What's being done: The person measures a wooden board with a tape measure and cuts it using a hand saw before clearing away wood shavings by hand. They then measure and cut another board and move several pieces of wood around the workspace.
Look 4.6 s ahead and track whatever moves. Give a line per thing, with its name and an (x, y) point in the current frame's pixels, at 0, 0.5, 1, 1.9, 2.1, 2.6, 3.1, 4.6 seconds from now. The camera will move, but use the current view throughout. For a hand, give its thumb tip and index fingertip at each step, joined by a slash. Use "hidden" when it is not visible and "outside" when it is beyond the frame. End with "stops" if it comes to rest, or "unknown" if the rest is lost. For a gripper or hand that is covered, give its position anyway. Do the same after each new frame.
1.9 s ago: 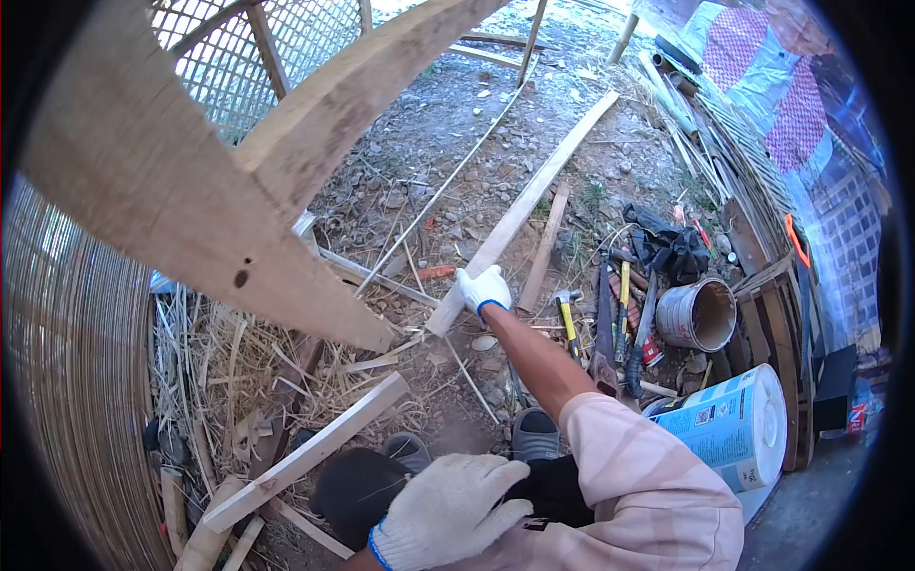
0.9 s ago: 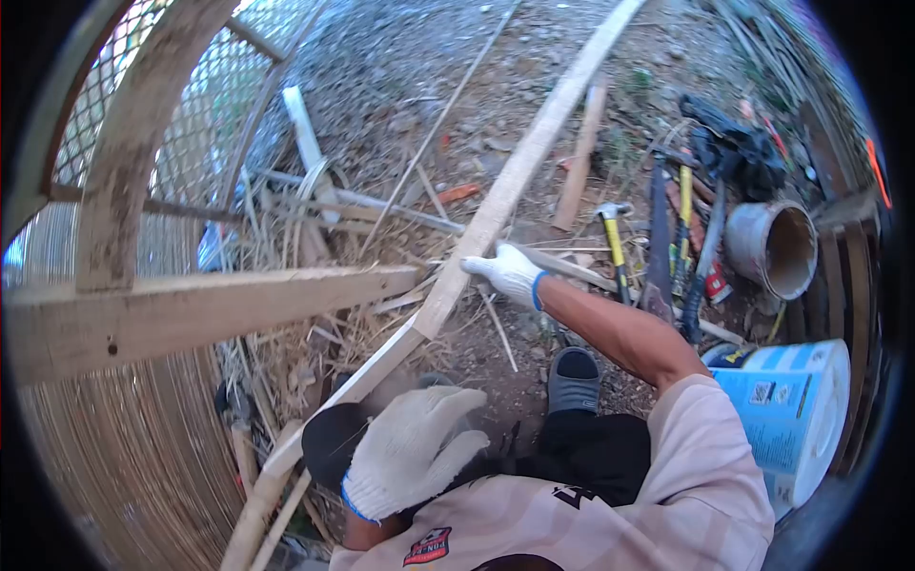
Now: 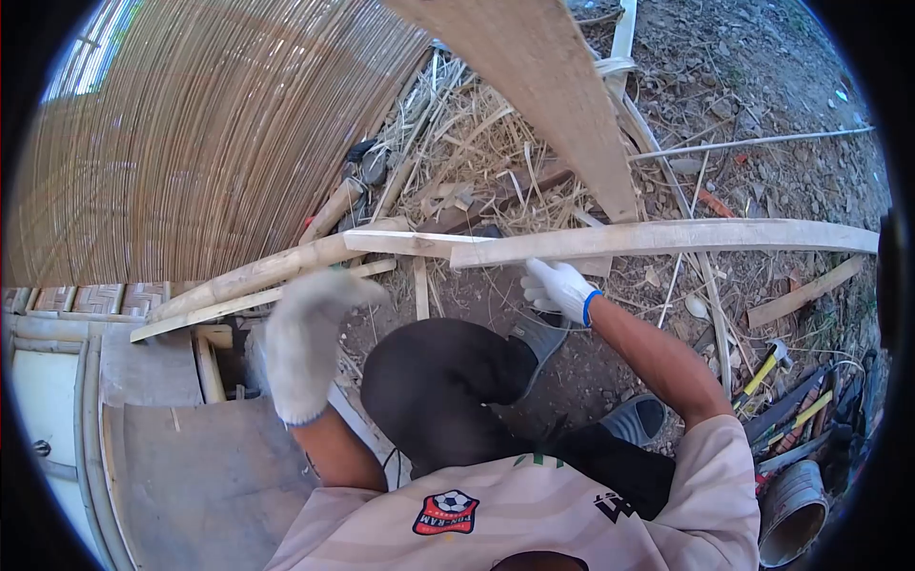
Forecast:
hand saw with wooden handle: (783, 410) (783, 410) (783, 410) (808, 344) (797, 296) (787, 346) (747, 333) (747, 333)
orange and black tape measure: (486, 231) (486, 231) (486, 231) (486, 231) (486, 231) (486, 231) hidden (552, 341)
left hand: (296, 341)/(347, 287) (415, 233)/(430, 237) (524, 338)/(541, 325) (536, 361)/(553, 347) (570, 340)/(586, 327) (540, 354)/(547, 350) (495, 256)/(469, 239) (525, 323)/(538, 334)
right hand: (528, 259)/(525, 270) (540, 333)/(545, 318) (670, 377)/(678, 366) (754, 387)/(783, 389) (755, 353)/(785, 343) (735, 359)/(764, 346) (621, 342)/(623, 307) (524, 335)/(541, 320)

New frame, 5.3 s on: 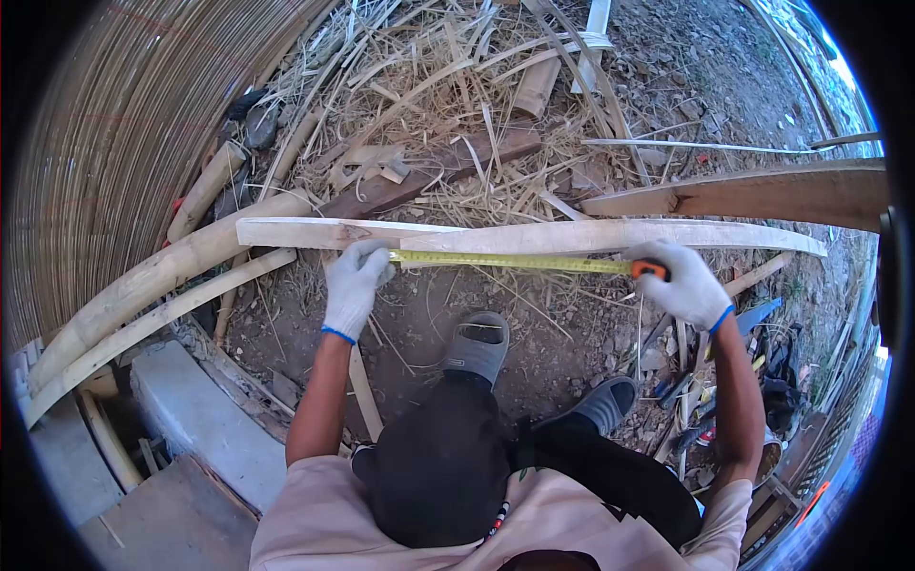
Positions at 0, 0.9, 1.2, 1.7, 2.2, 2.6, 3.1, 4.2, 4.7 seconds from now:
long pale wooden board: (615, 234) (615, 234) (615, 234) (615, 234) (629, 245) (553, 239) (571, 253) (566, 241) (565, 246)
orange and black tape measure: (648, 268) (724, 248) (735, 256) (729, 259) (725, 249) (721, 244) (712, 253) (702, 255) (703, 250)
left hand: (384, 250)/(384, 248) (407, 259)/(403, 253) (359, 181)/(351, 181) (216, 111)/(193, 102) (540, 276)/(540, 243) (390, 269)/(391, 246) (326, 320)/(322, 294) (590, 252)/(602, 250) (589, 260)/(597, 259)
right hand: (647, 280)/(635, 259) (715, 248)/(712, 237) (731, 256)/(728, 245) (726, 261)/(722, 251) (721, 256)/(719, 244) (717, 251)/(714, 239) (709, 256)/(704, 249) (705, 242)/(703, 241) (703, 247)/(703, 243)

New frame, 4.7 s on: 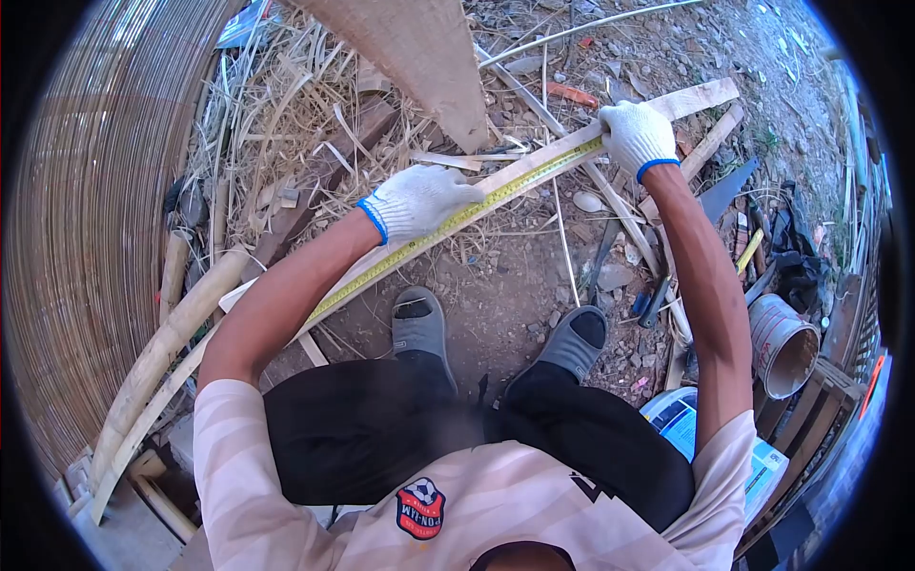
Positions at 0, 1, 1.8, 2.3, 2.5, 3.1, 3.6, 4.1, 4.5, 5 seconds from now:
long pale wooden board: (486, 193) (483, 198) (453, 207) (424, 225) (420, 233) (372, 262) (372, 288) (374, 268) (382, 245) (392, 234)
orange and black tape measure: (609, 134) (582, 234) (554, 327) (630, 269) stops
dark brown wooden plank: (315, 186) (315, 186) (315, 186) (315, 186) (315, 186) (302, 208) (298, 219) (351, 227) (399, 224) (386, 188)
left hand: (461, 201)/(477, 196) (451, 213)/(470, 199) (433, 229)/(468, 190) (409, 253)/(440, 200) (409, 256)/(431, 208) (382, 275)/(404, 214) (382, 303)/(407, 254) (365, 298)/(378, 241) (374, 282)/(386, 230) (374, 275)/(386, 228)
right hand: (611, 130)/(611, 127) (571, 243)/(576, 230) (523, 337)/(540, 328) (475, 306)/(461, 285) (408, 217)/(397, 202) (373, 143)/(348, 114) (365, 171)/(342, 146) (479, 271)/(499, 228) (518, 289)/(516, 283) (433, 330)/(459, 265)

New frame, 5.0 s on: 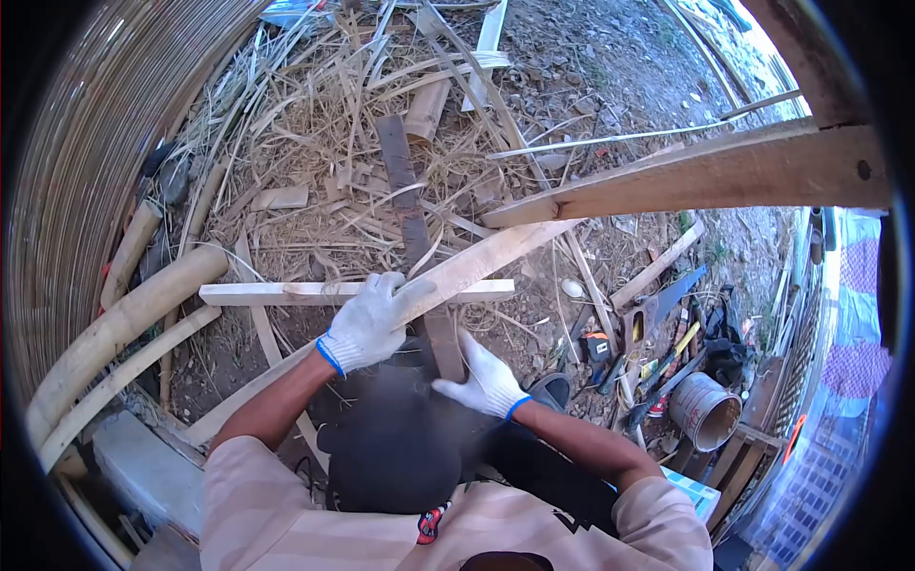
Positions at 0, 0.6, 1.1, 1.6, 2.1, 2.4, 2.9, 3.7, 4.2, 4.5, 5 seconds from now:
long pale wooden board: (429, 288) (431, 302) (443, 294) (453, 287) (452, 291) (440, 293) stops
hand saw with wooden handle: (661, 304) (661, 304) (661, 304) (662, 304) (660, 302) (666, 298) (612, 339) (454, 310) (448, 308) (446, 307) (463, 317)
dark brown wooden plank: (416, 240) (433, 231) (442, 268) stops
left hand: (398, 323)/(427, 282) (418, 324)/(443, 293) (408, 335)/(435, 290) (409, 333)/(435, 291) (414, 341)/(433, 298) (406, 335)/(427, 294) (401, 333)/(427, 292) (404, 333)/(432, 295) (405, 338)/(428, 293) (420, 333)/(411, 288) (434, 293)/(402, 305)
right hand: (440, 382)/(466, 326) (459, 351)/(503, 305) (502, 349)/(532, 302) (632, 355)/(656, 342) (624, 335)/(638, 322) (636, 333)/(650, 326) (632, 441)/(629, 435) (505, 381)/(507, 380) (504, 384)/(509, 386) (497, 389)/(498, 384) (509, 386)/(506, 352)

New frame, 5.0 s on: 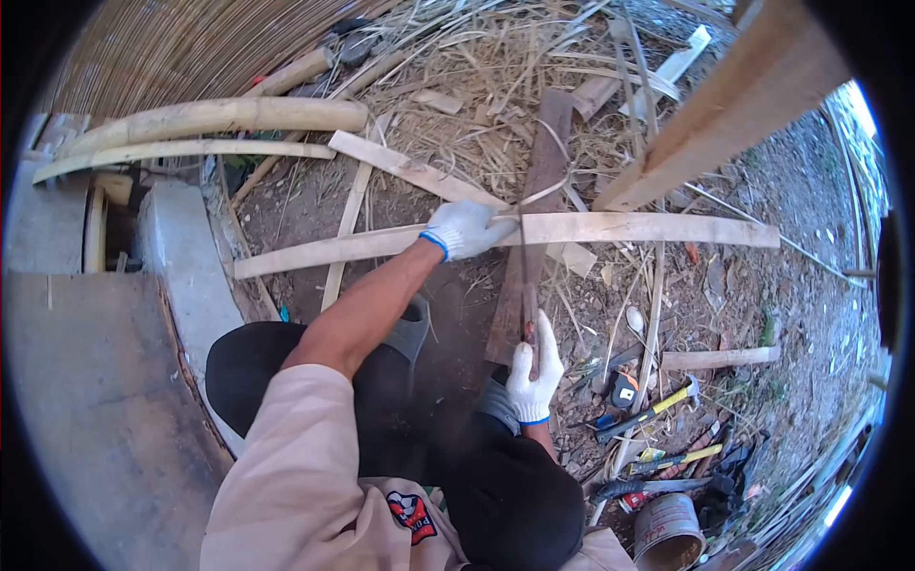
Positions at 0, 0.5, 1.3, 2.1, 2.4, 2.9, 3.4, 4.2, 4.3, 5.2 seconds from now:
hand saw with wooden handle: (526, 271) (526, 262) (533, 286) (533, 278) (532, 267) (535, 281) (537, 275) (534, 292) (531, 273) (530, 267)
left hand: (515, 224)/(483, 227) (526, 221)/(499, 232) (525, 218)/(500, 225) (525, 218)/(502, 225) (526, 218)/(502, 227) (529, 217)/(499, 225) (527, 220)/(502, 222) (524, 219)/(495, 229) stops
right hand: (524, 346)/(542, 313) (542, 343)/(560, 312) (540, 360)/(555, 332) (542, 364)/(555, 338) (540, 351)/(557, 325) (543, 369)/(554, 342) (539, 358)/(557, 334) (544, 360)/(560, 339) (541, 333)/(558, 309) (540, 322)/(554, 302)

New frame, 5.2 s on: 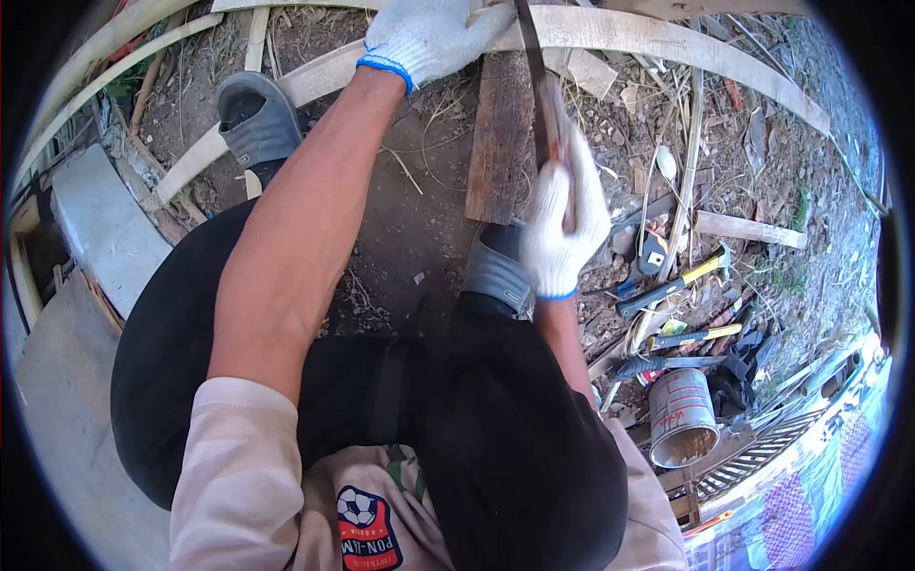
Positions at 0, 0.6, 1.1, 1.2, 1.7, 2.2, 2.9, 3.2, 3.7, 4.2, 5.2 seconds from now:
hand saw with wooden handle: (539, 79) (545, 118) (541, 98) (534, 52) (532, 54) (537, 80) (536, 63) (545, 120) (542, 122) (534, 85) (529, 43)
left hand: (506, 15)/(461, 33) (506, 2)/(466, 21) (499, 2)/(467, 19) (496, 1)/(467, 17) outside/(470, 17) outside/(472, 17) (485, 1)/outside (474, 1)/(465, 4) (480, 3)/(469, 11) (491, 34)/outside (449, 51)/(448, 17)
right hand: (552, 169)/(571, 137) (555, 238)/(573, 205) (552, 209)/(575, 176) (544, 143)/(567, 107) (541, 149)/(568, 112) (548, 196)/(569, 160) (548, 157)/(571, 122) (551, 235)/(577, 199) (549, 250)/(569, 213) (555, 224)/(572, 186) (546, 172)/(572, 124)

